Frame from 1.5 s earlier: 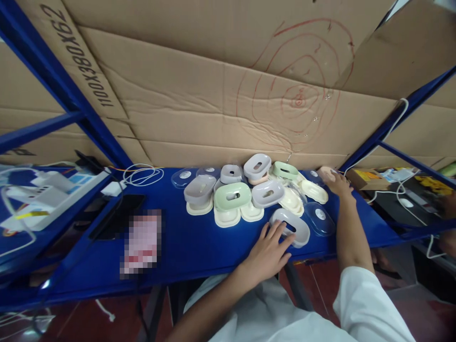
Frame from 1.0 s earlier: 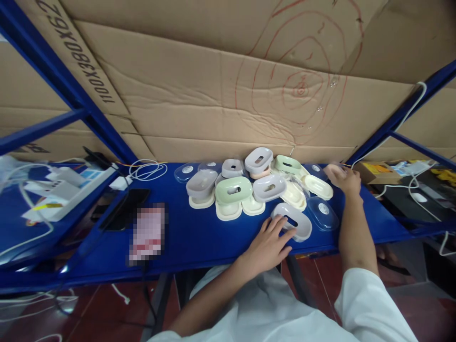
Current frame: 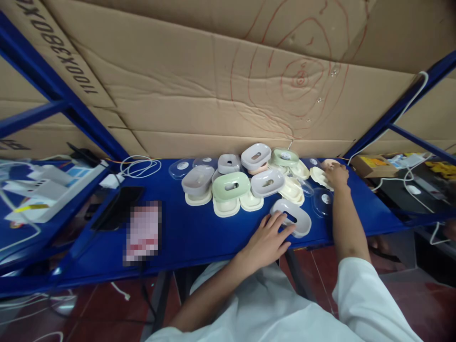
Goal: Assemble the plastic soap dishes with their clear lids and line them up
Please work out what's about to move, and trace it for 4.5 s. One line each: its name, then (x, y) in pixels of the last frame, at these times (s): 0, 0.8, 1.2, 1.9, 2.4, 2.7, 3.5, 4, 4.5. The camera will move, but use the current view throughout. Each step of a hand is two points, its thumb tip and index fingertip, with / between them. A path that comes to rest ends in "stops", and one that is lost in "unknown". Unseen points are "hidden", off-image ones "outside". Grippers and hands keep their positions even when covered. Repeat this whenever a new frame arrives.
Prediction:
grey slotted soap dish: (291, 218) (288, 217) (275, 219) (219, 159) stops
peach slotted soap dish: (329, 165) (287, 161) stops
green slotted soap dish: (231, 185) (231, 185) (231, 185) (231, 185) (231, 185) (216, 197) (223, 210) (225, 224) (221, 221)
cream soap dish base: (227, 205) (227, 205) (227, 205) (227, 205) (227, 205) (227, 211) (246, 248) (234, 245) hidden
left hand: (289, 244)/(296, 228) (289, 239)/(294, 226) (279, 237)/(282, 231) (225, 185)/(224, 169) (217, 213)/(218, 205) (207, 220)/(211, 208) (213, 233)/(215, 224) (229, 244)/(225, 228) (221, 244)/(224, 230)
right hand: (324, 163)/(328, 167) (302, 159)/(299, 155) (351, 152)/(342, 151) (316, 214)/(317, 201) (246, 233)/(237, 221) (229, 227)/(220, 220) (240, 231)/(230, 228) (235, 235)/(227, 222) (236, 233)/(226, 227)

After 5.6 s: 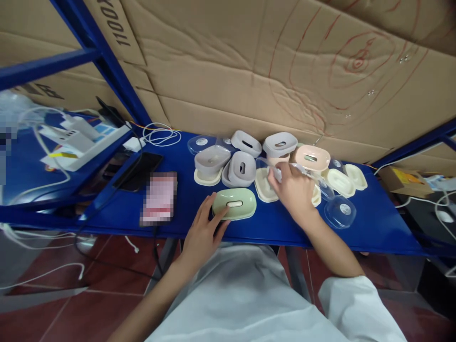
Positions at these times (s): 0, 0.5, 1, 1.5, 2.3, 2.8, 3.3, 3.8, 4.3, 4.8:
green slotted soap dish: (234, 203) (238, 217) (238, 216) (241, 216) (378, 219) stops
clear plastic lid: hidden (262, 209) (239, 213) (241, 214) (380, 215) stops
cream soap dish base: (265, 185) (265, 185) (265, 185) (265, 185) (265, 185) (252, 212) (244, 218) (246, 226) (248, 235) hidden
grey slotted soap dish: (284, 173) (284, 173) (284, 173) (284, 173) (284, 173) (284, 173) (261, 196) (245, 217) (245, 220) (243, 222)
clear plastic lid: (340, 212) (340, 212) (340, 212) (340, 212) (340, 212) (340, 212) (340, 212) (340, 212) (340, 215) (244, 218)
left hand: (226, 221)/(230, 208) (231, 231)/(232, 212) (231, 233)/(236, 212) (230, 233)/(235, 213) (234, 233)/(240, 226) (233, 233)/(243, 219) (232, 232)/(238, 212) (235, 237)/(242, 224) (232, 235)/(240, 224) (229, 234)/(231, 206)
right hand: (273, 169)/(278, 168) (279, 230)/(271, 215) (252, 239)/(241, 228) (252, 237)/(245, 217) (336, 211)/(342, 199) (267, 228)/(254, 221) (271, 214)/(265, 203) (258, 235)/(246, 224) (325, 218)/(342, 215) (253, 239)/(243, 219)

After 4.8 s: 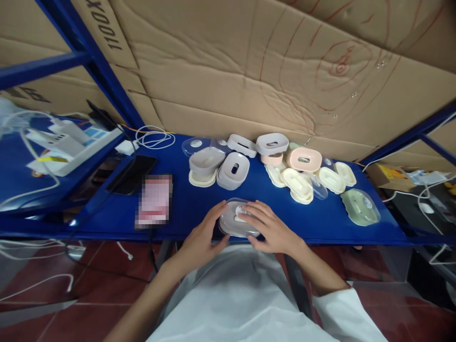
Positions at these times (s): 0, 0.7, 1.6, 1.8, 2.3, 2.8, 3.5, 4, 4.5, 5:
grey slotted soap dish: (239, 219) (238, 218) (386, 202) (387, 214) (368, 204) (375, 209) stops
clear plastic lid: (239, 216) (239, 214) (387, 198) (387, 210) (369, 201) (377, 206) stops
grey slotted soap dish: (234, 168) (234, 168) (234, 168) (234, 168) (234, 168) (234, 177) (244, 212) (247, 211) (254, 208) (244, 210)
cream soap dish base: (296, 183) (296, 183) (296, 183) (296, 183) (296, 183) (296, 183) (278, 190) (251, 228) (255, 227) hidden
grey slotted soap dish: (224, 181) (224, 181) (224, 181) (224, 181) (224, 181) (224, 191) (225, 186) stops
left hand: (225, 233)/(226, 205) (225, 231)/(227, 209) (225, 228)/(230, 211) (225, 226)/(231, 215) (226, 226)/(231, 216) (222, 224)/(225, 206) (224, 237)/(231, 231) (231, 237)/(238, 230) (248, 240)/(252, 223) (234, 231)/(239, 226)
right hand: (249, 237)/(239, 218) (245, 240)/(235, 219) (363, 205)/(393, 198) (379, 211)/(394, 210) (357, 202)/(361, 192) (234, 196)/(229, 188) (282, 206)/(278, 200) (259, 235)/(259, 220) (268, 219)/(264, 210) (270, 219)/(261, 209)

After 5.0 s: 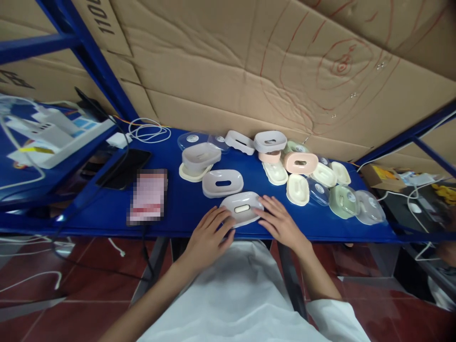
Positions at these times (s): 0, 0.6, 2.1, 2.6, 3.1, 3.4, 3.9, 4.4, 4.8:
grey slotted soap dish: (242, 208) (237, 208) (321, 195) stops
clear plastic lid: (318, 193) (297, 195) (322, 192) stops
grey slotted soap dish: (222, 182) (222, 182) (222, 182) (222, 182) (223, 192) (238, 201) (247, 198) (240, 198) (236, 198)
cream soap dish base: (297, 189) (297, 189) (297, 189) (270, 203) (252, 205) (254, 217) (242, 216) (231, 215) (200, 204)
left hand: (231, 229)/(236, 223) (226, 226)/(229, 222) (227, 230)/(233, 219) (223, 217)/(225, 196) (215, 211)/(219, 204) (225, 217)/(232, 208) (227, 219)/(235, 200) (227, 219)/(234, 200) (222, 215)/(222, 194)
right hand: (267, 217)/(259, 207) (294, 206)/(299, 192) (314, 200)/(331, 194) (264, 224)/(264, 216) (261, 222)/(261, 219) (253, 220)/(255, 200) (257, 216)/(255, 199) (249, 218)/(249, 202) (248, 216)/(248, 201)

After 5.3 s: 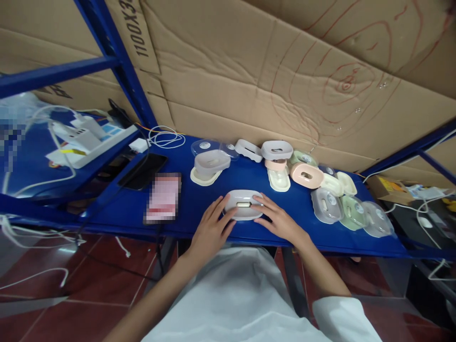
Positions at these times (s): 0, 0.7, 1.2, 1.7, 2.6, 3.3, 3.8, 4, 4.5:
grey slotted soap dish: (244, 204) (239, 201) (240, 200) (241, 207) (295, 201) (302, 198) stops
clear plastic lid: hidden hidden (278, 172) (243, 204) (296, 199) (304, 195) stops
peach slotted soap dish: (276, 164) (276, 164) (276, 164) (276, 164) (276, 164) (258, 180) (249, 184) (252, 188) (238, 201)
cream soap dish base: (279, 181) (279, 181) (279, 181) (279, 181) (279, 181) (253, 197) (248, 206) (246, 206) (241, 214)
left hand: (232, 220)/(238, 209) (230, 218)/(235, 208) (231, 218)/(235, 209) (233, 221)/(227, 198) (231, 221)/(232, 205) (230, 221)/(234, 205) (231, 224)/(239, 210) (232, 225)/(239, 210) (228, 222)/(235, 205)
right hand: (256, 220)/(248, 207) (251, 216)/(243, 202) (272, 171)/(282, 170) (259, 222)/(251, 205) (296, 218)/(302, 202) (264, 211)/(249, 200) (252, 206)/(252, 198) (252, 219)/(256, 205) (265, 213)/(246, 208)

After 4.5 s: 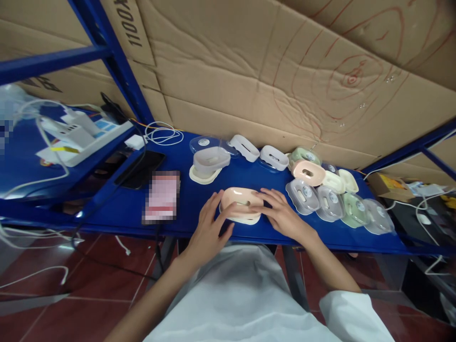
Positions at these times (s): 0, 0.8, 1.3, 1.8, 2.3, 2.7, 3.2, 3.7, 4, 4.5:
peach slotted soap dish: (309, 173) (309, 173) (309, 173) (309, 173) (309, 173) (309, 173) (306, 170) (262, 199) (257, 194) (253, 190)
peach slotted soap dish: (241, 202) (242, 205) (242, 207) (240, 206) (242, 206) (250, 201) (281, 180) stops
clear plastic lid: (270, 167) (271, 167) (257, 175) (242, 204) (245, 204) (254, 200) (289, 185) stops
cream soap dish base: (203, 177) (203, 177) (203, 177) (203, 177) (203, 177) (203, 177) (203, 177) (203, 177) (211, 184) (233, 218)
grey slotted soap dish: (212, 159) (212, 159) (212, 159) (212, 159) (212, 159) (212, 159) (212, 159) (212, 159) (218, 164) (219, 187)
left hand: (229, 222)/(236, 204) (231, 222)/(236, 209) (231, 221)/(232, 203) (230, 220)/(229, 202) (231, 221)/(231, 200) (230, 219)/(229, 198) (229, 220)/(231, 202) (222, 205)/(223, 188) (219, 198)/(217, 188) (223, 232)/(222, 230)
right hand: (266, 212)/(247, 207) (261, 173)/(266, 162) (261, 184)/(256, 173) (245, 222)/(233, 214) (248, 220)/(240, 204) (252, 218)/(252, 199) (308, 169)/(314, 159) (278, 193)/(271, 182) (265, 190)/(260, 182) (253, 202)/(248, 190)

